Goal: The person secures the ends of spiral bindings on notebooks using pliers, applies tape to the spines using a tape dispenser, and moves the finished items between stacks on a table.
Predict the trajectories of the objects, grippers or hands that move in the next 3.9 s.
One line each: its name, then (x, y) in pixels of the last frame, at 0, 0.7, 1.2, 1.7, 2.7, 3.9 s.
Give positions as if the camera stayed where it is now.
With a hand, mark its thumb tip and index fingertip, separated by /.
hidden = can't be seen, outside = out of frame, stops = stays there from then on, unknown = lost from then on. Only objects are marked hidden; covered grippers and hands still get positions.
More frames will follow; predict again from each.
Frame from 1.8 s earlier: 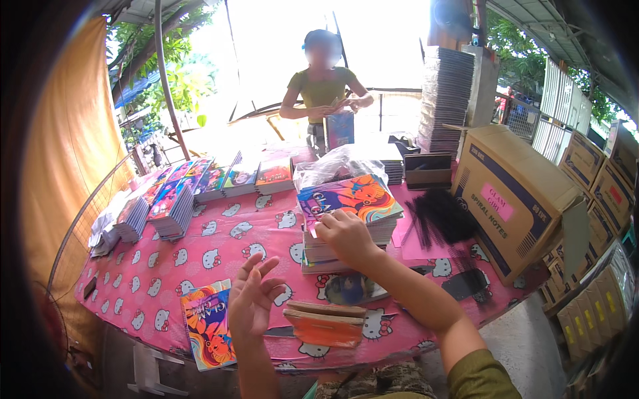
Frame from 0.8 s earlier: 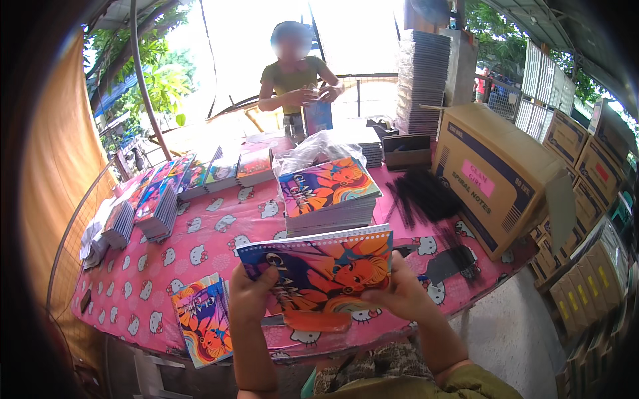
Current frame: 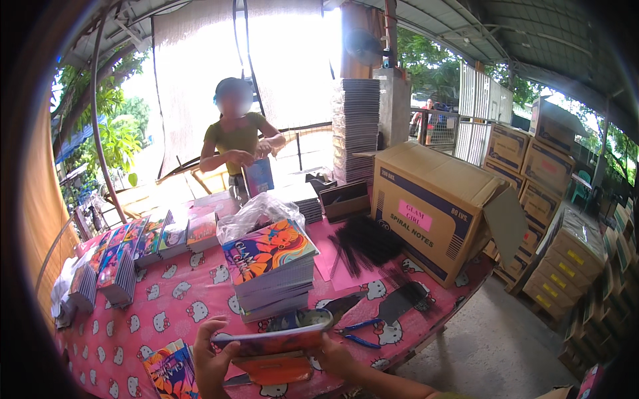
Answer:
Glam Girl notebook: (272, 340) (278, 348) (254, 355) stops
black spiral coil: hidden (398, 276) (387, 270) (342, 329) (345, 336) (338, 336)
left hand: (240, 345)/(224, 324) (278, 347)/(249, 326) (312, 346)/(305, 340) (314, 345)/(306, 342) stops
right hand: (309, 354)/(310, 339) (398, 286)/(409, 280) (391, 282)/(383, 269) (325, 338)/(313, 322) (319, 335)/(319, 337) (326, 347)/(316, 339)

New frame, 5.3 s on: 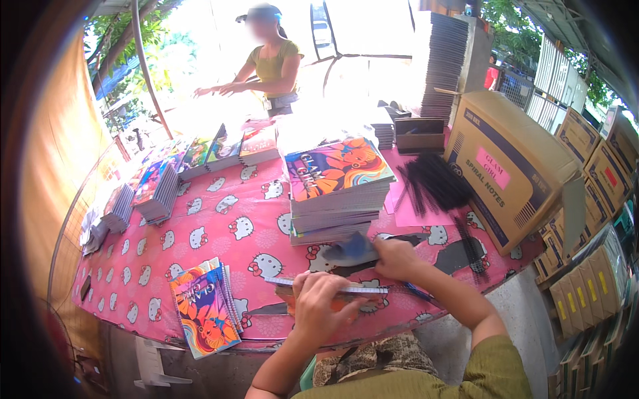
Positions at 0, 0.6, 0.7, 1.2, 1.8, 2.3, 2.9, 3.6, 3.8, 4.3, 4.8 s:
Glam Girl notebook: (339, 293) (337, 288) (331, 288) (334, 287) (324, 288) (329, 285) (331, 285) (261, 290) (291, 291) (301, 287) (334, 298)
blue slide sandal: (357, 250) (409, 244) (362, 259) (335, 258) (341, 239) (347, 256) (356, 265) stops
blue-handled pliers: (417, 291) (417, 291) (417, 291) (417, 291) (417, 291) (417, 291) (417, 291) (409, 278) (396, 303) (353, 342) (382, 316)
black spiral coil: (384, 291) (383, 286) (371, 283) (361, 279) (350, 279) (343, 274) (337, 275) (276, 275) (328, 290) (340, 283) (374, 296)
left hand: (362, 300)/(347, 287) (334, 287)/(321, 276) (333, 290)/(319, 279) (320, 286)/(300, 274) (291, 281)/(274, 266) (291, 275)/(285, 263) (282, 278)/(279, 268) (226, 304)/(208, 300) (321, 326)/(308, 325) (329, 319)/(326, 321) (368, 338)/(358, 290)
right hand: (378, 260)/(377, 247) (387, 266)/(383, 252) (379, 271)/(376, 257) (358, 268)/(350, 252) (336, 263)/(318, 237) (386, 268)/(379, 251) (406, 262)/(400, 252) (411, 289)/(421, 266) (401, 307)/(404, 285) (372, 333)/(359, 335) (367, 322)/(368, 302)

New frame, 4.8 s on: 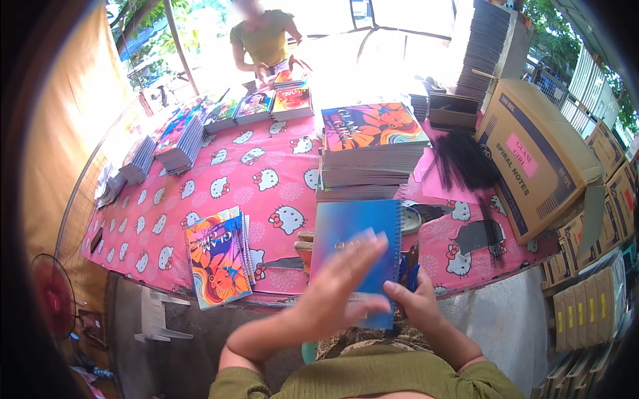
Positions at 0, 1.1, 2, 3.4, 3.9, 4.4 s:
Glam Girl notebook: (357, 254) (342, 301) (335, 298) (217, 254) stops
Glam Girl notebook: (372, 127) (372, 127) (372, 127) (372, 127) (341, 185) (360, 236)
blue-handled pliers: (407, 274) (403, 227) (383, 240) (452, 243) stops
black spiral coil: (397, 257) (377, 302) (370, 290) hidden hidden hidden
left hand: (389, 297)/(388, 243) (375, 251)/(384, 216) (356, 244)/(349, 210) (350, 76)/(332, 64) (294, 181)/(298, 175) (320, 232)/(311, 210)
right hand: (388, 283)/(390, 264) (399, 246)/(411, 208) (393, 248)/(397, 243) (404, 198)/(412, 176) (353, 224)/(346, 208) (388, 259)/(391, 249)

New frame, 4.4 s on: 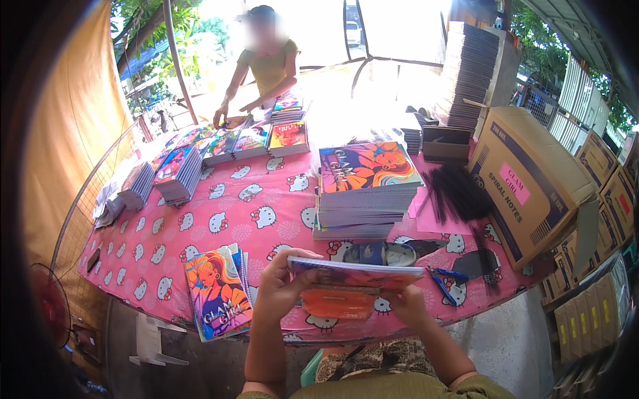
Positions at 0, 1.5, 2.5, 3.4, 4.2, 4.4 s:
Glam Girl notebook: (354, 275) (320, 278) (342, 316) (337, 310) (339, 300) (337, 303)
black spiral coil: hidden (480, 238) (416, 257) (420, 312) (422, 306) (415, 309)
left hand: (315, 275)/(307, 255) (388, 287)/(377, 290) (317, 329)/(315, 304) (375, 326)/(378, 314) (382, 313)/(375, 300) (382, 317)/(374, 304)
right hand: (383, 296)/(386, 286) (480, 234)/(484, 230) (407, 266)/(402, 258) (409, 324)/(404, 311) (403, 312)/(408, 302) (398, 313)/(403, 307)

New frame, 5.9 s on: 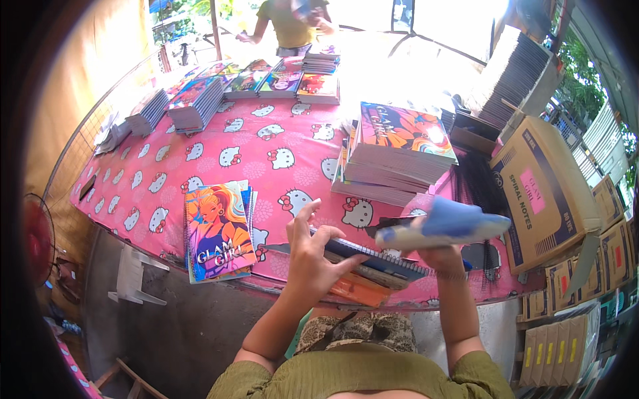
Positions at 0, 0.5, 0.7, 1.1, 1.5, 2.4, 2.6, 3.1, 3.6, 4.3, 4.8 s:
Glam Girl notebook: (371, 261) (369, 259) (372, 256) (364, 257) (342, 249) (369, 254) (364, 276) (365, 305) (360, 301) (353, 297) (216, 234)
blue slide sandal: (442, 225) (404, 213) (376, 214) (395, 223) (408, 220) stops
blue-handled pliers: (457, 266) (457, 266) (457, 266) (457, 266) (460, 258) (463, 283) (461, 307) (509, 240) (480, 240) (462, 243) (456, 236)
black spiral coil: (401, 262) (393, 261) (379, 251) (372, 251) (383, 262) (414, 259) (407, 281) (401, 306) (400, 305) (395, 301) (243, 219)
left hand: (359, 255)/(341, 235) (327, 237)/(313, 218) (321, 241)/(313, 221) (325, 236)/(313, 230) (373, 292)/(369, 283) (402, 328)/(405, 298) (414, 248)/(415, 190) (414, 256)/(433, 231) (409, 256)/(416, 232) (406, 251)/(408, 221) (229, 176)/(227, 160)
right hand: (396, 245)/(395, 219) (370, 233)/(368, 214) (364, 232)/(363, 216) (412, 249)/(426, 224) (441, 274)/(452, 257) (405, 292)/(409, 276) (397, 323)/(410, 306) (428, 261)/(438, 232) (428, 262)/(449, 229) (427, 260)/(441, 252) (444, 239)/(458, 231)

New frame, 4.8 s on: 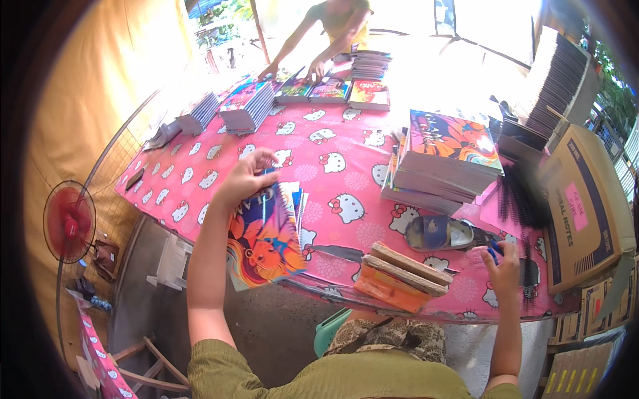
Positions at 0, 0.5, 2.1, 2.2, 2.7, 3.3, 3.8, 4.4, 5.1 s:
Glam Girl notebook: (453, 141) (453, 141) (425, 269) (421, 267) (422, 258) (405, 263) (403, 267) (406, 258) (408, 260)
blue-handled pliers: (494, 250) (481, 270) (492, 265) (492, 265) (492, 265) (492, 265) (492, 265) (492, 265) hidden
black spiral coil: hidden hidden hidden hidden (525, 248) (484, 286) (473, 301) (481, 289) (467, 287)
left hand: (279, 181)/(277, 166) (416, 86)/(413, 85) (394, 267)/(387, 232) (391, 263)/(362, 221) (439, 275)/(431, 235) (439, 288)/(445, 277) (432, 300)/(439, 290) (443, 285)/(442, 270) (448, 284)/(443, 267)
right hand: (484, 253)/(498, 246) (470, 278)/(490, 262) (439, 298)/(446, 286) (425, 304)/(447, 280) (521, 249)/(530, 249) (473, 292)/(476, 273) (468, 301)/(460, 293) (460, 289)/(469, 277) (452, 248)/(456, 232)

